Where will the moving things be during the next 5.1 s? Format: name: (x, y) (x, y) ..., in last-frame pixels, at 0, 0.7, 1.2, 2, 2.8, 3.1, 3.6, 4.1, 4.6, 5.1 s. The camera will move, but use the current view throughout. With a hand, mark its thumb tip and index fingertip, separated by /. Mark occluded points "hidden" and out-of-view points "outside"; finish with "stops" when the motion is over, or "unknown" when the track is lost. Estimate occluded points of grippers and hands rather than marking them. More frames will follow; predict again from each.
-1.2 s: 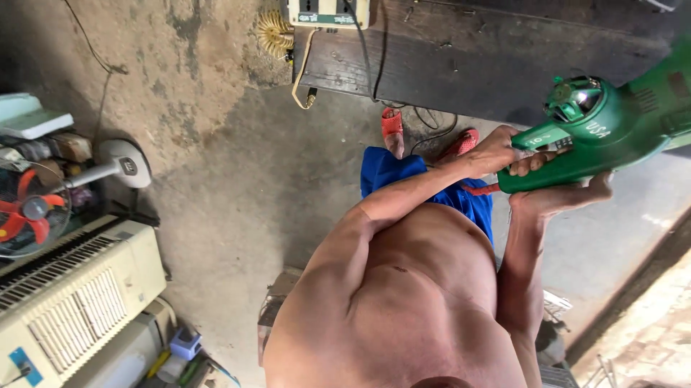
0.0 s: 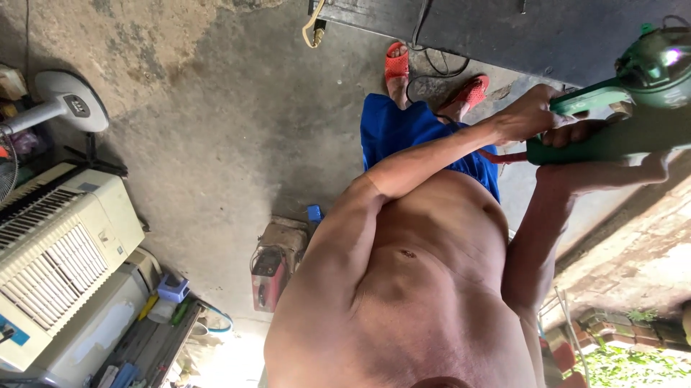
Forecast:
left hand: (578, 122)/(584, 123) (585, 122)/(579, 132) (569, 127)/(577, 129) (558, 132)/(569, 130) (556, 130)/(571, 126) (561, 132)/(567, 132) (554, 130)/(568, 127) (556, 132)/(562, 132) (554, 133)/(565, 133) (557, 131)/(567, 129)
right hand: (663, 156)/(598, 134) (670, 150)/(607, 142) (664, 151)/(611, 127) (660, 162)/(590, 145) (665, 160)/(587, 137) (663, 160)/(595, 142) (661, 163)/(592, 143) (660, 159)/(594, 143) (664, 160)/(593, 148) (664, 161)/(587, 142)

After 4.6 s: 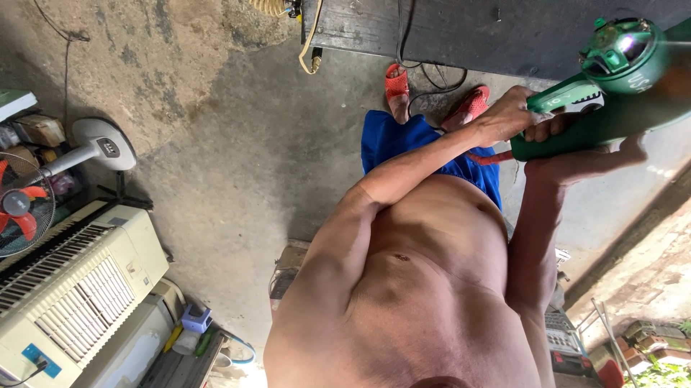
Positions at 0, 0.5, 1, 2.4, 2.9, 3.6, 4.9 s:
green electric blower: (632, 94) (633, 93) (630, 92) (608, 97) (611, 97) (637, 104) (631, 57)
left hand: (542, 128)/(552, 126) (545, 125)/(554, 123) (545, 122)/(552, 122) (543, 128)/(551, 123) (537, 127)/(539, 125) (557, 137)/(563, 134) (561, 62)/(567, 38)
right hand: (638, 137)/(571, 134) (641, 139)/(565, 129) (638, 141)/(563, 128) (629, 138)/(578, 121) (647, 144)/(590, 118) (674, 149)/(619, 135) (639, 91)/(620, 98)

